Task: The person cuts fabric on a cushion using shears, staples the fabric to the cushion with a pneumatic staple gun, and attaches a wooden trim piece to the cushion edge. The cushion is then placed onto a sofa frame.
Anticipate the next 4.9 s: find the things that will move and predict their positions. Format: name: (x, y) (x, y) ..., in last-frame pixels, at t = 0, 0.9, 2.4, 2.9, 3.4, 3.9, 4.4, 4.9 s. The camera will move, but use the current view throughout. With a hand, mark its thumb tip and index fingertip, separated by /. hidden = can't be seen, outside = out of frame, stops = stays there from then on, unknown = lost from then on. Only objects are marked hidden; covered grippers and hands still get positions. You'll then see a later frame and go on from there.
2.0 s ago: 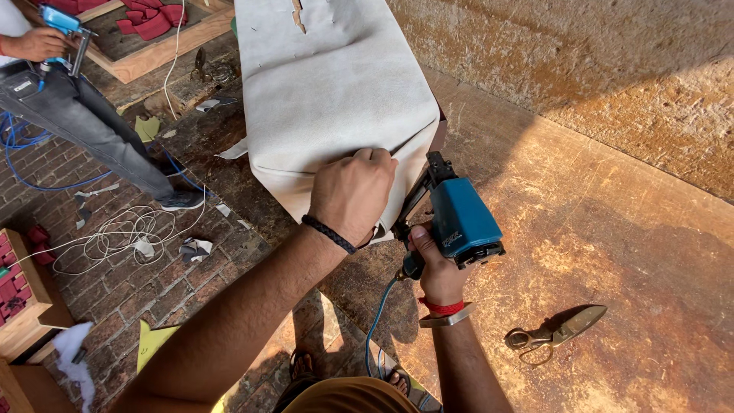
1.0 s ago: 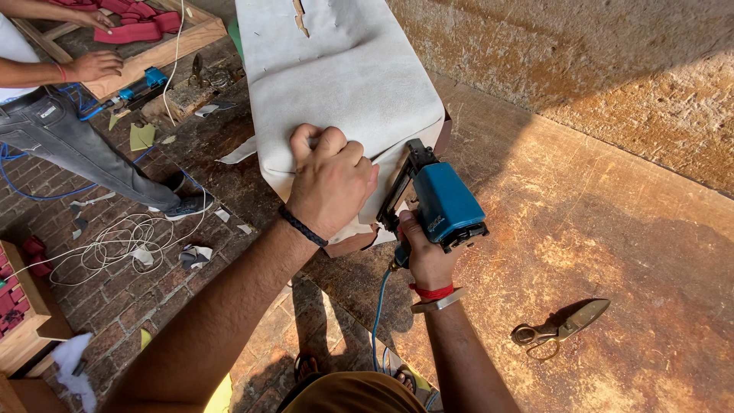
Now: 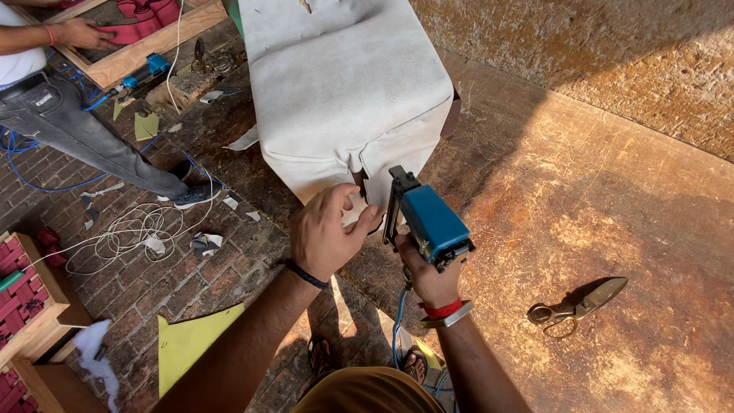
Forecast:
blue pneumatic staple gun: (427, 221) (404, 211) (418, 204) (377, 209) (355, 226) (373, 233) (391, 226) (400, 235)
white upholstered cushion with wooden trim: (346, 80) (344, 81) (341, 69) (340, 70) (333, 74) (331, 76) (334, 83) (349, 92)
left hand: (373, 204)/(353, 191) (352, 170)/(335, 175) (370, 160)/(345, 166) (345, 156)/(319, 150) (305, 139)/(288, 99) (299, 146)/(282, 106) (297, 148)/(281, 117) (355, 201)/(365, 185)
right hand: (399, 239)/(407, 236) (385, 227)/(390, 225) (397, 214)/(409, 224) (372, 222)/(383, 194) (353, 245)/(362, 213) (361, 248)/(371, 249) (374, 244)/(384, 232) (384, 256)/(394, 242)

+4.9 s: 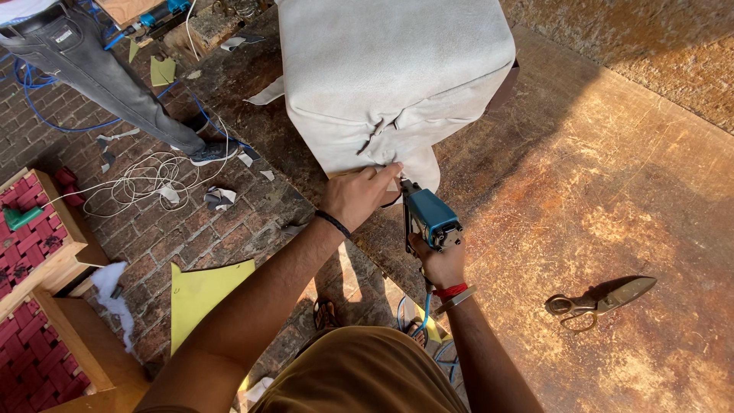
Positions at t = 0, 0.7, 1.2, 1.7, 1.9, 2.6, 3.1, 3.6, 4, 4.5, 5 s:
blue pneumatic staple gun: (429, 216) (407, 208) (399, 213) (405, 210) (403, 210) (422, 198) (433, 188) (437, 193) (444, 193) (478, 182) (470, 185)
white upholstered cushion with wooden trim: (392, 52) (393, 56) (404, 60) (399, 60) (397, 56) (388, 26) (383, 15) (381, 11) (382, 8) (387, 5) (387, 11)
left hand: (385, 175)/(397, 159) (369, 176)/(369, 175) (363, 88)/(346, 39) (357, 89)/(347, 44) stops
right hand: (410, 237)/(421, 222) (390, 225)/(394, 223) (388, 231)/(396, 234) (392, 226)/(399, 229) (384, 225)/(389, 229) (402, 214)/(407, 212) (409, 202)/(415, 196) (406, 199)/(411, 189) (414, 203)/(421, 193) (443, 194)/(452, 187) (450, 209)/(455, 201)

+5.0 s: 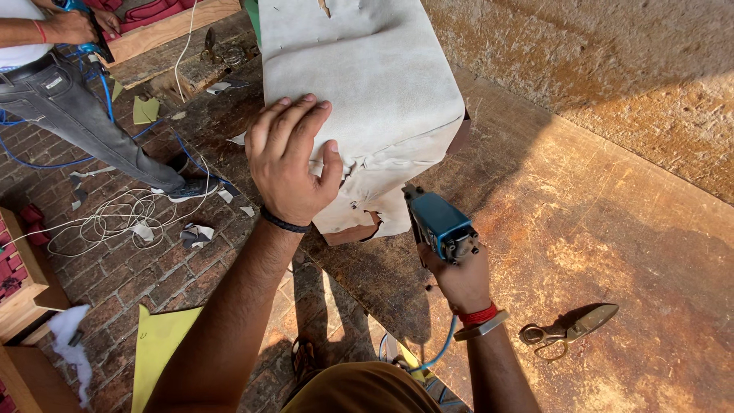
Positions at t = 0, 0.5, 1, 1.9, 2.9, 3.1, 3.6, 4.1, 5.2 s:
blue pneumatic staple gun: (438, 223) (444, 285) (372, 229) (367, 218) (382, 213) (391, 224) (458, 300) (447, 298) (447, 298)
white upholstered cushion with wooden trim: (358, 80) (359, 84) (357, 86) (346, 81) (349, 73) (351, 79) (366, 120) (349, 70) (234, 15)
left hand: (331, 141)/(323, 105) (333, 148)/(313, 110) (293, 147)/(308, 114) (299, 148)/(308, 116) (304, 146)/(309, 115) (302, 148)/(308, 117) (310, 152)/(310, 118) (310, 154)/(307, 116) (71, 116)/(61, 105)
right hand: (421, 245)/(426, 238) (436, 303)/(454, 276) (366, 245)/(371, 223) (357, 237)/(364, 235) (372, 232)/(384, 233) (380, 246)/(391, 247) (448, 317)/(458, 292) (450, 239)/(455, 224) (183, 182)/(226, 120)

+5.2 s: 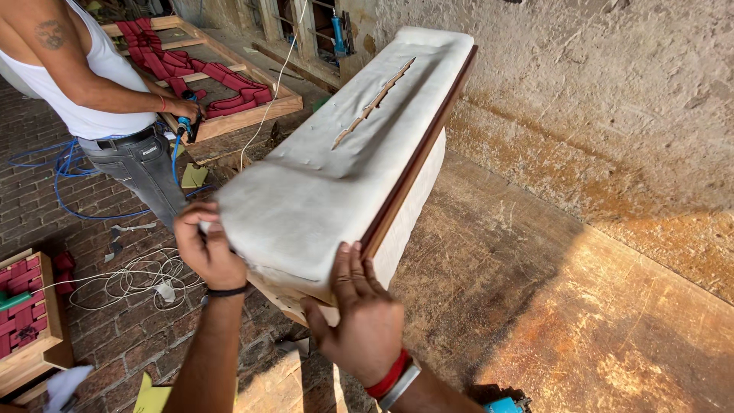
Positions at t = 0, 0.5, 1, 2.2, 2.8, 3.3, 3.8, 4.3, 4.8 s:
white upholstered cushion with wooden trim: (361, 161) (341, 160) (340, 151) (350, 156) (359, 152) (347, 155) (365, 171) (419, 200) (428, 207)
left hand: (215, 220)/(212, 213) (202, 200)/(196, 187) (190, 196)/(182, 183) (339, 163)/(296, 119) (301, 143)/(259, 77) (411, 187)/(371, 139) (392, 186)/(359, 151) (349, 176)/(335, 134) (402, 283)/(365, 234)
right hand: (304, 289)/(347, 239) (259, 276)/(244, 249) (338, 106)/(355, 104) (472, 102)/(495, 104) (449, 152)/(486, 157) (506, 124)/(514, 102) (533, 134)/(533, 147) (529, 187)/(516, 187) (536, 200)/(514, 188)

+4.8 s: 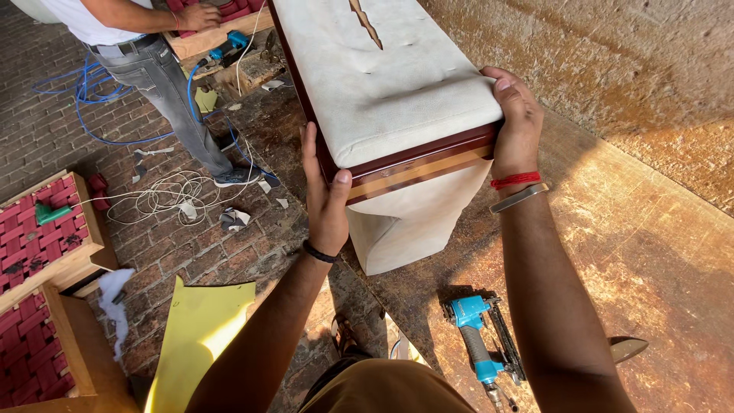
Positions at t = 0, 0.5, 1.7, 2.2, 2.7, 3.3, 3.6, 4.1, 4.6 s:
white upholstered cushion with wooden trim: (396, 103) (396, 104) (299, 117) (300, 111) (314, 132) (320, 153) (330, 129) (291, 87) (294, 84)
left hand: (342, 169)/(310, 122) (339, 172)/(311, 125) (190, 164)/(195, 129) (192, 157)/(198, 128) (205, 161)/(206, 133) (211, 189)/(216, 151) (247, 231)/(255, 222) (235, 205)/(214, 155) (254, 202)/(224, 159)
right hand: (504, 81)/(486, 72) (515, 99)/(496, 81) (346, 203)/(388, 143) (342, 162)/(365, 124) (359, 278)/(373, 263) (323, 348)/(328, 346) (314, 331)/(319, 329) (221, 166)/(220, 140) (224, 143)/(237, 108)

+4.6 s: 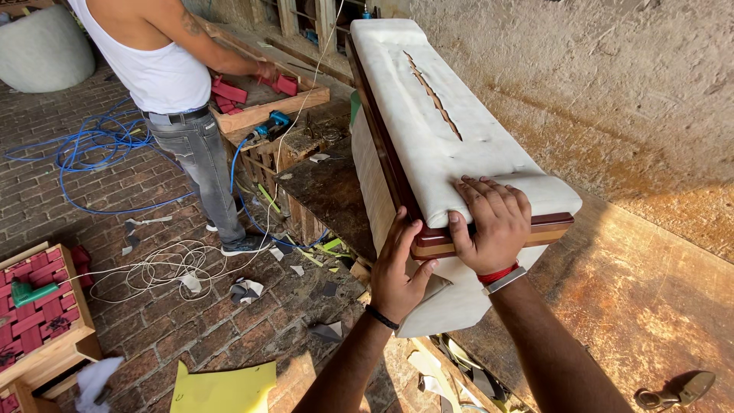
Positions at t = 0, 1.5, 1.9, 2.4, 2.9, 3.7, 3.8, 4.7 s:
white upholstered cushion with wooden trim: (442, 161) (444, 185) (462, 189) (462, 189) (462, 189) (462, 189) (462, 189) (439, 166)
left hand: (435, 260)/(417, 221) (411, 264)/(415, 222) (436, 280)/(392, 232) (453, 304)/(433, 265) (442, 311)/(421, 266) (432, 313)/(417, 274) (425, 311)/(414, 283) (369, 287)/(371, 275)
right hand: (451, 207)/(461, 179) (453, 231)/(472, 197) (462, 332)/(473, 293) (500, 347)/(498, 328) (497, 352)/(489, 341) (459, 371)/(453, 359) (454, 364)/(447, 353) (420, 145)/(425, 124)

